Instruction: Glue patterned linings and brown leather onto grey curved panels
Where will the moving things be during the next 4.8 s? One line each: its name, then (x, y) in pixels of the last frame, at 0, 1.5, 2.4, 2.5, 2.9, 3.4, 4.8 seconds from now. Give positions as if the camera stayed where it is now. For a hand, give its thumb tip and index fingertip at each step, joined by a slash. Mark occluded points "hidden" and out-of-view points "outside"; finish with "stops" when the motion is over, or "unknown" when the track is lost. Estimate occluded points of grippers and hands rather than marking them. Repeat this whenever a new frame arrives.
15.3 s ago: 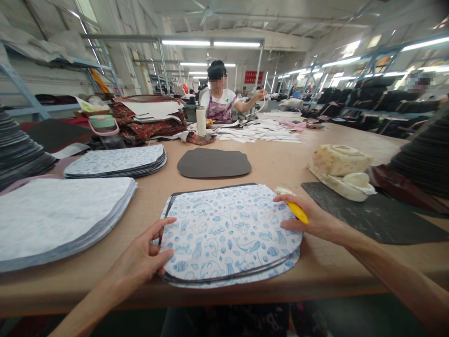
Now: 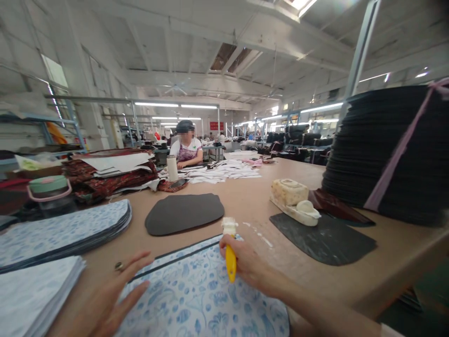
yellow-handled glue brush: (230, 252) (226, 248) (202, 203) (203, 195) (255, 189) (301, 264) (328, 257)
brown leather piece with grey backing: (185, 213) (185, 213) (175, 210) (173, 202) (165, 210) (189, 302) (225, 285)
left hand: (147, 282)/(154, 259) (175, 308)/(166, 267) (176, 306)/(171, 263) (172, 292)/(165, 254) (100, 253)/(101, 221) (161, 266)/(171, 242) (255, 242)/(258, 227)
right hand: (226, 255)/(219, 253) (227, 248)/(218, 249) (190, 203)/(194, 204) (190, 195)/(194, 197) (222, 185)/(223, 182) (273, 255)/(275, 254) (309, 241)/(301, 233)

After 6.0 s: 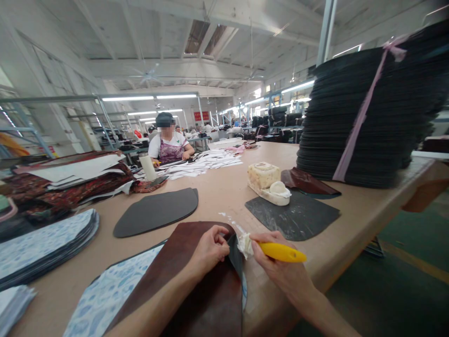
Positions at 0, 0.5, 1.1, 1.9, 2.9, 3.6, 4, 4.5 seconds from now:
yellow-handled glue brush: (269, 249) (263, 228) (276, 265) (280, 217) (342, 273) (360, 272) (343, 312) (307, 324)
brown leather piece with grey backing: (186, 284) (187, 286) (189, 293) (189, 294) (175, 314) (183, 298) stops
left hand: (227, 251)/(229, 236) (227, 252)/(229, 232) (226, 250)/(229, 232) (225, 239)/(227, 225) outside/(240, 305) (233, 302)/(241, 275) (247, 301)/(234, 267) (245, 306)/(237, 269)
right hand: (255, 241)/(250, 242) (248, 225)/(244, 224) (256, 264)/(254, 268) (259, 214)/(255, 216) (306, 260)/(296, 254) (318, 259)/(306, 248) (295, 294)/(284, 288) (271, 317)/(265, 320)

